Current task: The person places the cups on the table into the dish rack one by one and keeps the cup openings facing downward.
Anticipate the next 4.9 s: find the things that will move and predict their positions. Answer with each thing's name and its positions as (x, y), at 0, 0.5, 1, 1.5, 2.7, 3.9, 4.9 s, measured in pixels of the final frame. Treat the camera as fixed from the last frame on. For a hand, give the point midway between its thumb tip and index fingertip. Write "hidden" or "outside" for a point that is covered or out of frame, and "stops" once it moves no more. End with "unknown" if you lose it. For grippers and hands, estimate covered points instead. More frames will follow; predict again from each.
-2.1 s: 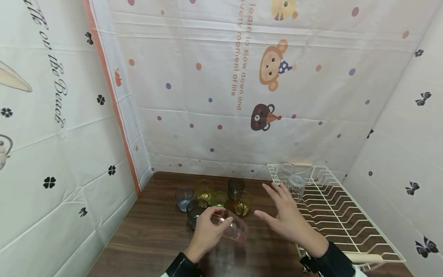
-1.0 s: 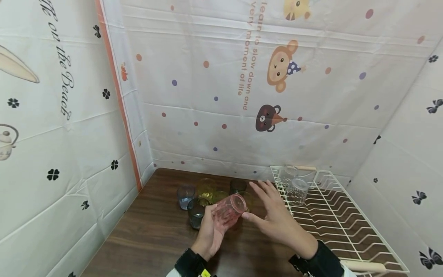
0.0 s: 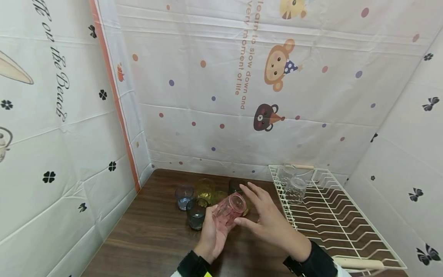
pink glass cup: (229, 209) (231, 211) (233, 212) (240, 210) (297, 187) (302, 204) (301, 202)
left hand: (225, 204) (227, 205) (230, 207) (231, 205) (234, 213) (227, 214) (224, 214)
right hand: (239, 204) (236, 207) (236, 211) (243, 210) (302, 187) (310, 202) (303, 204)

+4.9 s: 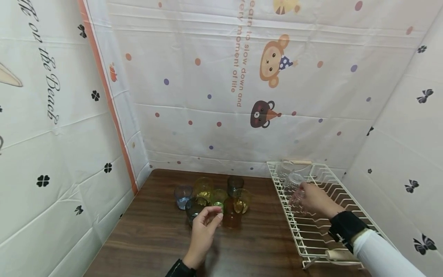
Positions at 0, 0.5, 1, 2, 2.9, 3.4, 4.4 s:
left hand: (223, 213) (221, 214) (221, 215) (228, 212) (213, 210) (210, 208) (208, 207)
right hand: (302, 200) (302, 200) (301, 200) (296, 185) (272, 197) (261, 212) (263, 214)

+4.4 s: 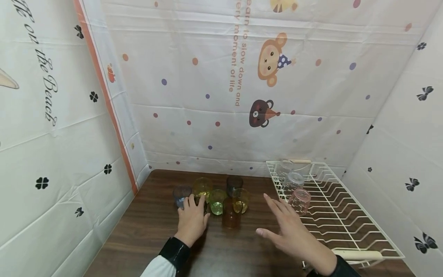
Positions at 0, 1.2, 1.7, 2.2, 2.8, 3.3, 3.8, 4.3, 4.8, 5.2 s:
large dark gray glass cup: hidden (203, 213) (212, 224) (220, 221) (224, 216) (229, 217) (234, 217) stops
left hand: (207, 207) (211, 212) (216, 210) (219, 205) (224, 204) (229, 206) (234, 206) stops
right hand: (262, 213) (261, 212) (261, 211) (260, 210) (252, 207) (244, 206) (236, 209) (234, 216) (234, 216) (238, 215)

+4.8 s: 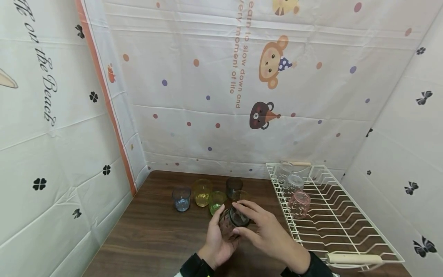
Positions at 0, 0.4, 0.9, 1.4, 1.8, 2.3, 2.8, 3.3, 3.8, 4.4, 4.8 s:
large dark gray glass cup: (234, 221) (237, 220) (248, 218) (283, 201) (307, 198) (323, 209) (315, 219) (308, 222) stops
left hand: (233, 209) (235, 208) (239, 210) (236, 214) (233, 218) (227, 218) (226, 220) (225, 223) stops
right hand: (235, 219) (239, 218) (253, 215) (289, 200) (314, 193) (327, 200) (319, 208) (312, 213) stops

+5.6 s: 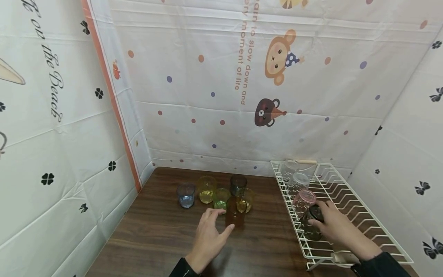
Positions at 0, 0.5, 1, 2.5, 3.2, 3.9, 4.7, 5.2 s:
tall amber glass cup: (235, 213) (235, 213) (235, 213) (238, 208) (241, 198) (243, 194) (237, 191) (241, 193)
left hand: (231, 222) (229, 215) (239, 211) (244, 206) (245, 195) (234, 185) (231, 187) (236, 189)
right hand: (316, 213) (317, 206) (301, 199) (263, 206) (261, 201) (257, 187) stops

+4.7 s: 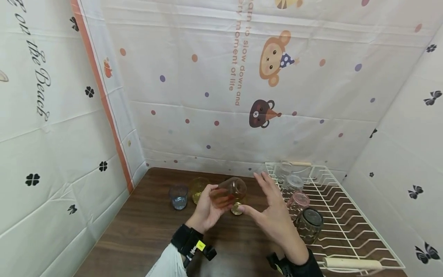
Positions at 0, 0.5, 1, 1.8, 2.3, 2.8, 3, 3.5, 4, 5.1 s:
tall amber glass cup: (229, 193) (233, 196) (235, 195) (241, 200) (257, 200) (281, 201) (295, 206) (322, 230) (330, 235) (330, 241)
left hand: (223, 189) (228, 191) (230, 193) (236, 196) (239, 193) (237, 191) (235, 192) (231, 189) (228, 187) unknown
right hand: (248, 190) (247, 190) (243, 192) (246, 194) (263, 191) (284, 195) (299, 201) (328, 222) (335, 224) (323, 228)

